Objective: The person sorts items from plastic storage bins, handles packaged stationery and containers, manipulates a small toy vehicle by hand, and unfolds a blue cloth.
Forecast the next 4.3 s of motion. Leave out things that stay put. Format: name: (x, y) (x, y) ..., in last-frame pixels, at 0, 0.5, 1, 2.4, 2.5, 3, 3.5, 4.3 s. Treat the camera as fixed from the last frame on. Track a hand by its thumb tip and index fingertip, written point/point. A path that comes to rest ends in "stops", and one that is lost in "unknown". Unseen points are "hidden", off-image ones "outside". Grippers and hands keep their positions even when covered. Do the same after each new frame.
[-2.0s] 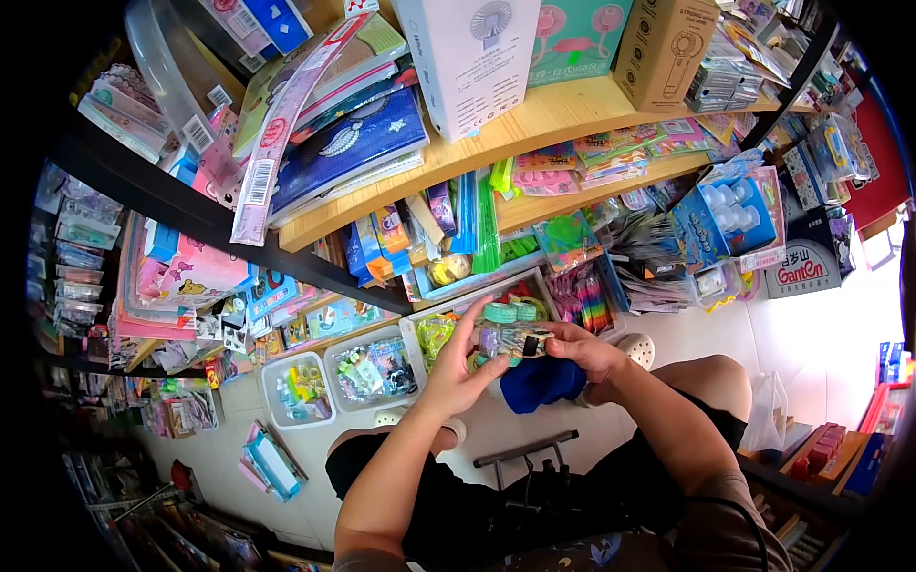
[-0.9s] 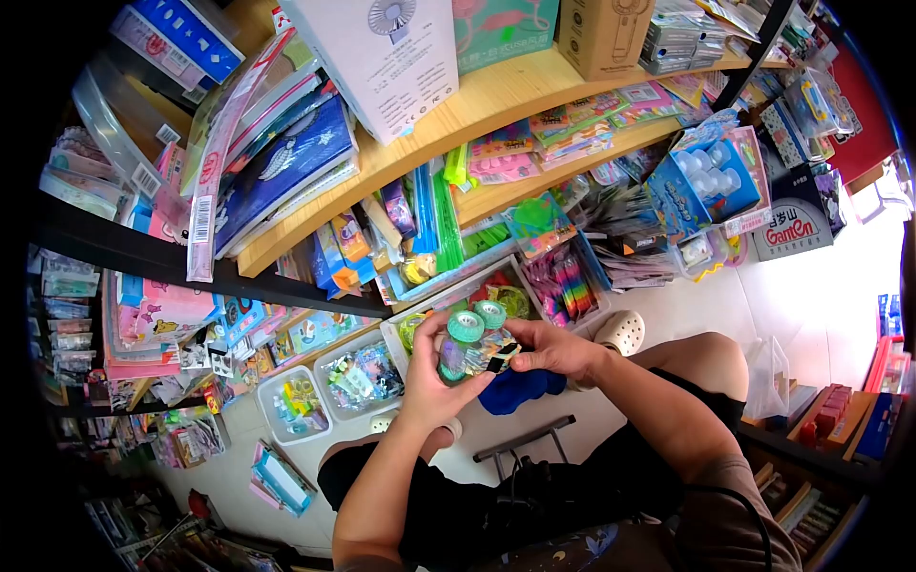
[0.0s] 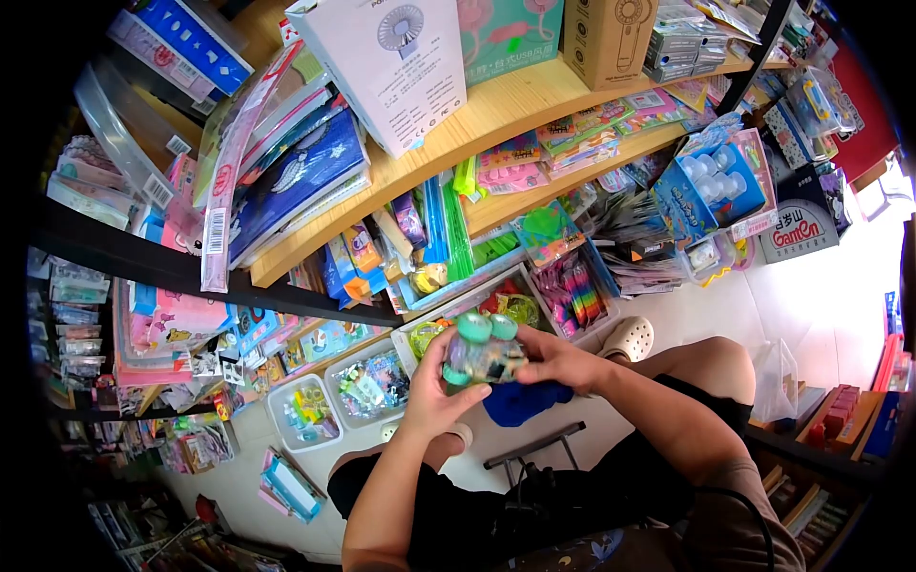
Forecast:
clear toy car with green wheels: (482, 353) (473, 335) (480, 344) (486, 356) stops
blue cloth: (524, 400) (522, 393) (527, 373) (534, 381) (533, 383) (528, 383) (527, 378) (533, 363)
left hand: (492, 389)/(463, 327) (480, 364)/(461, 314) (477, 365)/(460, 309) (454, 337)/(478, 318) (454, 335)/(482, 321) (443, 327)/(481, 316) (436, 326)/(485, 313) (450, 353)/(480, 320)
right hand: (513, 374)/(490, 336) (516, 333)/(499, 351) (505, 367)/(515, 339) (512, 358)/(515, 335) (512, 357)/(514, 337) (504, 359)/(516, 339) (498, 365)/(515, 339) (500, 381)/(513, 345)

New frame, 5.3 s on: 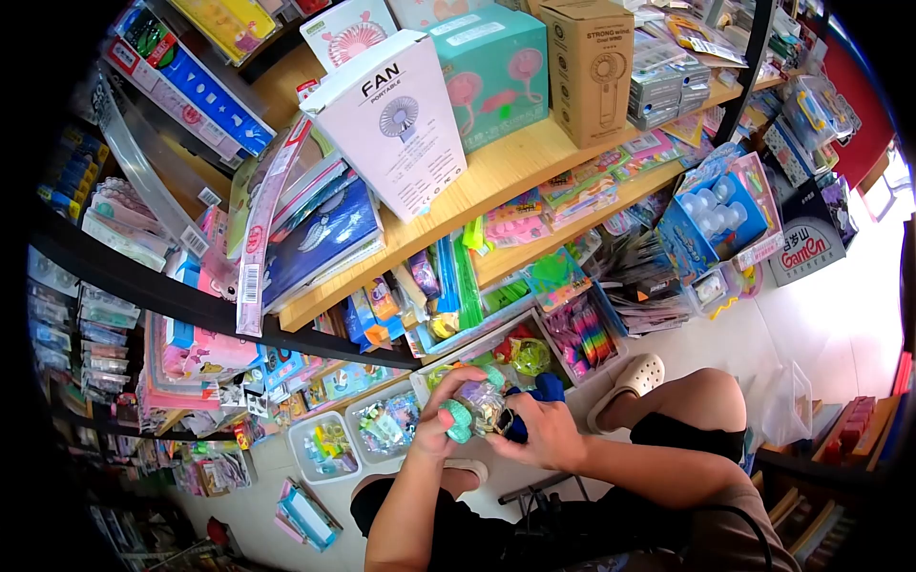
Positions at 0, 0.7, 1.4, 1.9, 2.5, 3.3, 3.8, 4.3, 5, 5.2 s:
clear toy car with green wheels: (475, 408) (490, 393) (508, 429) (499, 442) (484, 459) (407, 426) stops
blue cloth: (532, 405) (527, 412) (539, 453) (542, 460) (515, 493) (526, 491) (540, 463) (549, 454) (553, 451) (536, 466)
left hand: (442, 417)/(482, 373) (493, 432)/(483, 347) (517, 425)/(500, 399) (504, 442)/(501, 421) (471, 491)/(462, 467) (389, 448)/(383, 452) (481, 411)/(471, 412) (471, 410)/(457, 409) (510, 409)/(499, 393) (514, 402)/(516, 396)
right hand: (490, 439)/(511, 405) (504, 423)/(517, 388) (503, 449)/(516, 433) (500, 459)/(519, 451) (472, 484)/(490, 482) (498, 483)/(512, 480) (520, 465)/(533, 464) (529, 465)/(540, 464) (528, 463)/(539, 462) (516, 453)/(517, 454)

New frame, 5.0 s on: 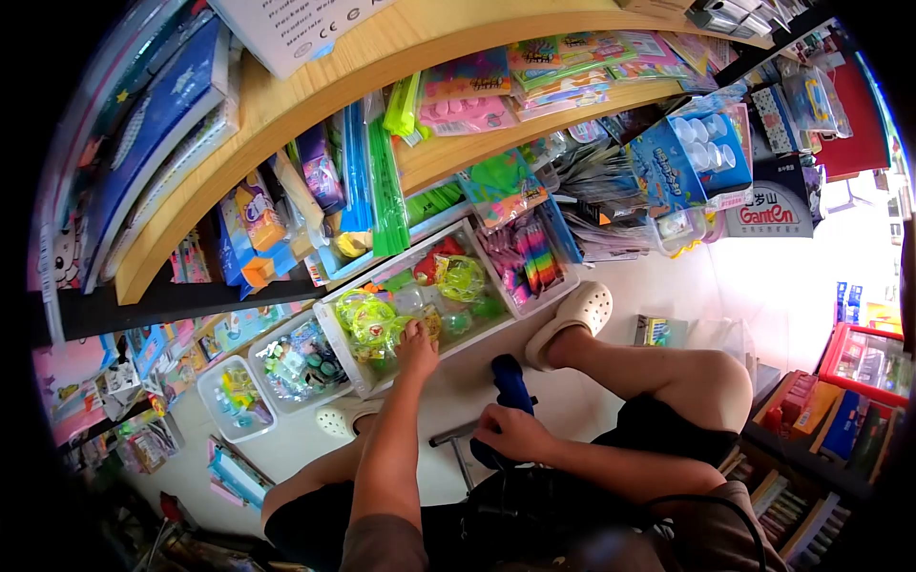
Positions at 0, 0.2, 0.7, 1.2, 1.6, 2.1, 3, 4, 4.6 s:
blue cloth: (504, 415) (488, 440) (439, 469) (442, 492) (439, 487) (443, 494) (493, 538) outside outside
left hand: (437, 344)/(422, 324) (445, 343)/(447, 332) (480, 471)/(482, 460) (453, 482)/(458, 463) (436, 457)/(442, 446) (442, 467)/(442, 453) (530, 528)/(536, 519) outside outside
right hand: (476, 433)/(487, 428) (462, 426)/(462, 424) (448, 405)/(447, 408) (634, 518)/(622, 517) (747, 422)/(741, 414) (705, 370)/(695, 369) (708, 470)/(696, 466) outside unknown

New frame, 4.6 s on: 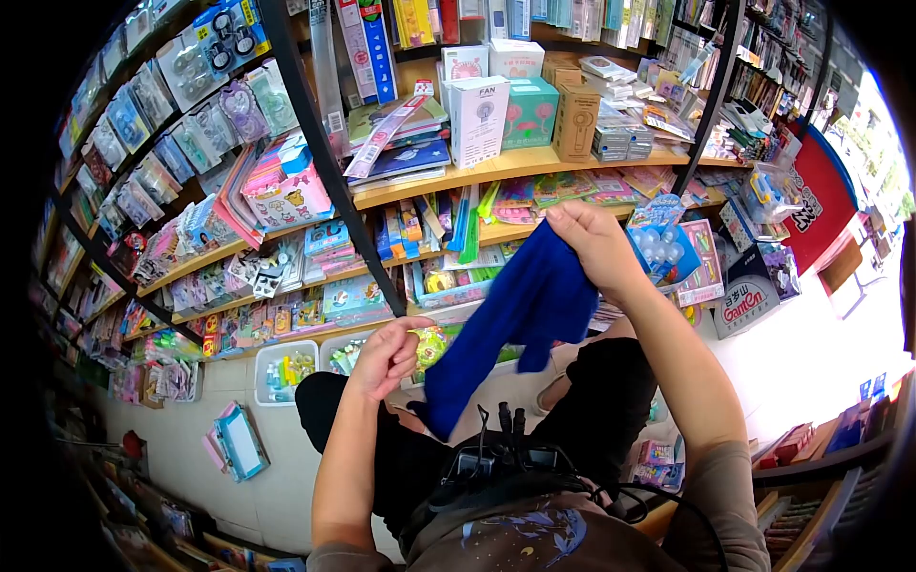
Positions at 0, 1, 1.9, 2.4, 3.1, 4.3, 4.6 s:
blue cloth: (518, 312) (465, 362) (497, 369) (507, 371) (497, 314) (475, 295) (480, 250)
left hand: (399, 324)/(427, 324) (439, 327)/(461, 324) (451, 371)/(478, 367) (495, 367)/(492, 366) (382, 291)/(380, 290) (361, 279)/(360, 267) (329, 218)/(342, 209)
right hand: (547, 210)/(544, 234) (486, 350)/(473, 351) (511, 335)/(500, 340) (517, 316)/(511, 316) (567, 263)/(565, 245) (576, 254)/(582, 239) (595, 171)/(588, 177)

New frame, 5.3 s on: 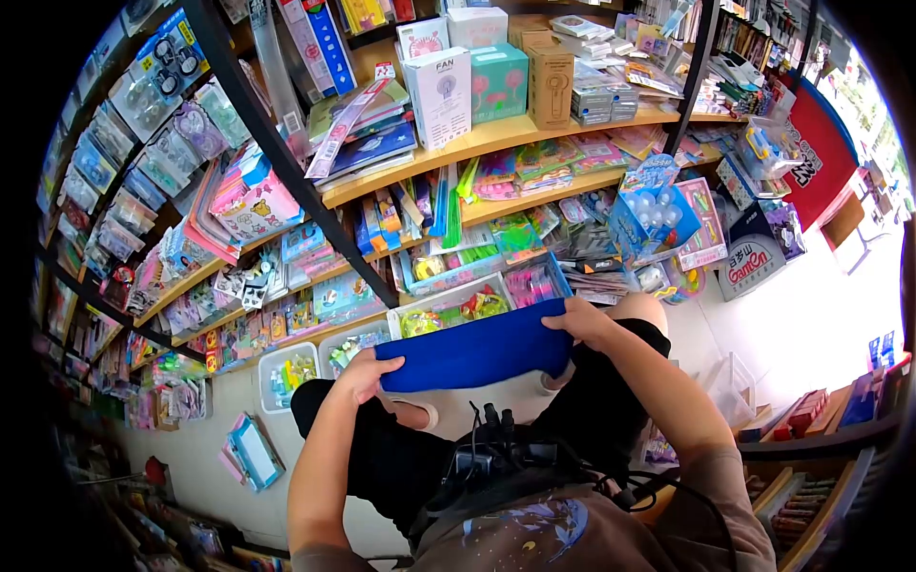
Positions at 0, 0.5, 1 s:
left hand: (402, 359)/(407, 350) (418, 357)/(406, 346) (458, 314)/(464, 311)
right hand: (542, 321)/(545, 319) (539, 325)/(546, 309) (453, 332)/(455, 330)

